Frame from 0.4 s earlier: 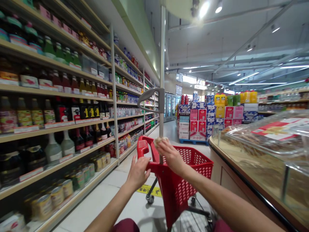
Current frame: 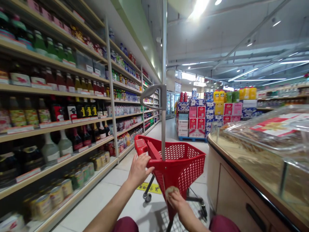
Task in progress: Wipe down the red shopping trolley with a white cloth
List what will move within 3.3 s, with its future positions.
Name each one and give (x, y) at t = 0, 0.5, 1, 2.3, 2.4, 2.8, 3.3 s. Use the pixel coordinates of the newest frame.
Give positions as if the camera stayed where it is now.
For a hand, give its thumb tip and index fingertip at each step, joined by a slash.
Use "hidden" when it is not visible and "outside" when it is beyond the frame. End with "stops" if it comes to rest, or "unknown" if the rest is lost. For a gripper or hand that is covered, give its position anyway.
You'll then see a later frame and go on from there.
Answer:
red shopping trolley: (174, 171) (171, 170) (167, 167) (166, 169) (164, 170) (159, 170) (164, 170)
white cloth: (170, 193) (187, 166) (175, 154) (180, 157) (179, 160) (177, 161) (174, 162)
left hand: (152, 166)/(152, 160) (171, 172)/(173, 160) (168, 163)/(168, 154) (176, 157)/(178, 157) (177, 158)/(178, 158) (180, 162)/(183, 160) (172, 162)/(176, 157)
right hand: (170, 198)/(163, 192) (191, 180)/(186, 169) (181, 159)/(173, 157) (184, 158)/(181, 143) (187, 155)/(186, 143) (185, 154)/(185, 143) (190, 155)/(190, 145)

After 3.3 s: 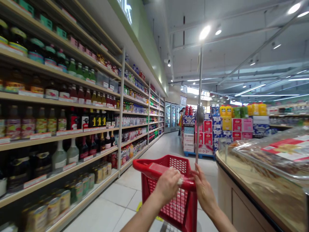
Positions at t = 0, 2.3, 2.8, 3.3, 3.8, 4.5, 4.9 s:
red shopping trolley: (168, 190) (181, 186) (172, 174) (189, 193) (189, 199) (190, 199) (188, 197)
white cloth: (179, 181) (150, 179) (159, 178) (169, 182) (160, 175) (177, 180) (192, 185)
left hand: (176, 181)/(181, 176) (154, 172)/(157, 173) (160, 178)/(162, 177) (165, 181)/(169, 176) (160, 176)/(162, 173) (172, 179)/(176, 173) (184, 182)/(190, 177)

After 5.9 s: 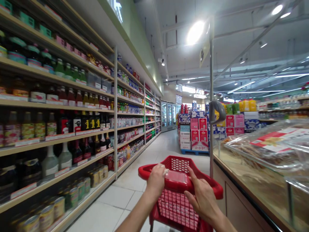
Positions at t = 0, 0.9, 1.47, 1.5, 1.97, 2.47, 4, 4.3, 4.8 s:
red shopping trolley: (179, 193) (176, 193) (173, 193) (174, 192) (174, 186) (173, 185) (171, 188) (176, 188) (175, 191)
white cloth: (165, 172) (169, 176) (202, 180) (204, 180) (198, 181) (186, 178) (198, 188) (201, 180) (185, 176)
left hand: (165, 171)/(169, 168) (163, 165)/(163, 159) (156, 176)/(155, 175) (156, 177)/(155, 175) (159, 183)/(156, 174) (160, 182)/(156, 173) (167, 129)/(164, 117) (161, 179)/(160, 176) (163, 178)/(162, 180)
right hand: (186, 188)/(190, 167) (174, 180)/(172, 166) (199, 179)/(194, 177) (202, 180)/(197, 178) (206, 188)/(197, 181) (193, 188)/(184, 177) (203, 196)/(200, 188) (201, 184)/(196, 176) (186, 182)/(180, 176)

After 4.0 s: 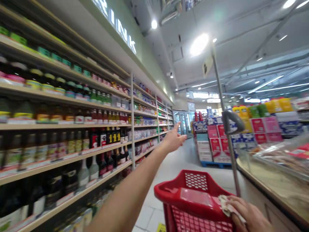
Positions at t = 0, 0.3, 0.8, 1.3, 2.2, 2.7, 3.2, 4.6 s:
red shopping trolley: (196, 203) (201, 203) (201, 207) (200, 205) (201, 201) (201, 204) (201, 210) (210, 211)
white cloth: (228, 207) (230, 196) (210, 191) (203, 186) (221, 190) (219, 190) (215, 191) (206, 196)
left hand: (184, 141)/(180, 129) (184, 193)/(183, 190) (186, 191)/(185, 194) (188, 191)/(187, 194) (189, 193)/(187, 190) (188, 193)/(187, 190) (187, 194)/(186, 192) (209, 201)/(209, 193)
right hand: (235, 216)/(230, 206) (230, 202)/(223, 192) (213, 198)/(205, 191) (208, 198)/(200, 188) (225, 199)/(216, 188) (224, 198)/(215, 188) (219, 198)/(211, 189) (233, 185)/(228, 172)

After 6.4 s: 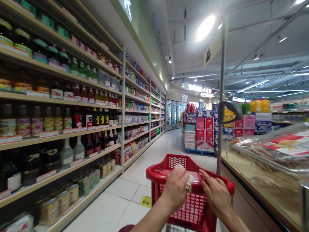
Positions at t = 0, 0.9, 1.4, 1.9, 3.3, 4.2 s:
red shopping trolley: (186, 192) (179, 186) (168, 187) (169, 194) (170, 185) (175, 192)
white cloth: (184, 179) (176, 181) (162, 184) (155, 189) (190, 182) (209, 203)
left hand: (180, 182)/(184, 176) (177, 186)/(181, 178) (167, 190)/(170, 181) (156, 192)/(161, 185) (162, 201)/(162, 185) (164, 206)/(164, 186)
right hand: (202, 182)/(199, 171) (205, 180)/(196, 177) (216, 181)/(214, 186) (220, 178)/(217, 182) (195, 187)/(189, 184) (212, 212)/(205, 207)

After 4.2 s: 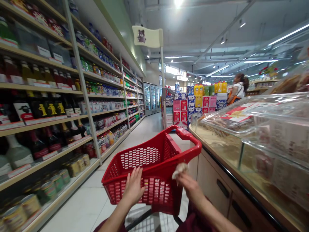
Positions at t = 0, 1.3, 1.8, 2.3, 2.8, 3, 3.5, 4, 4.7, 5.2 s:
red shopping trolley: (151, 171) hidden hidden (157, 172) (150, 169) (150, 169) (151, 171) (152, 170) (156, 169) (151, 168)
white cloth: (180, 171) hidden hidden (170, 180) (184, 159) (187, 157) (175, 180) (164, 190) (124, 204) (152, 194)

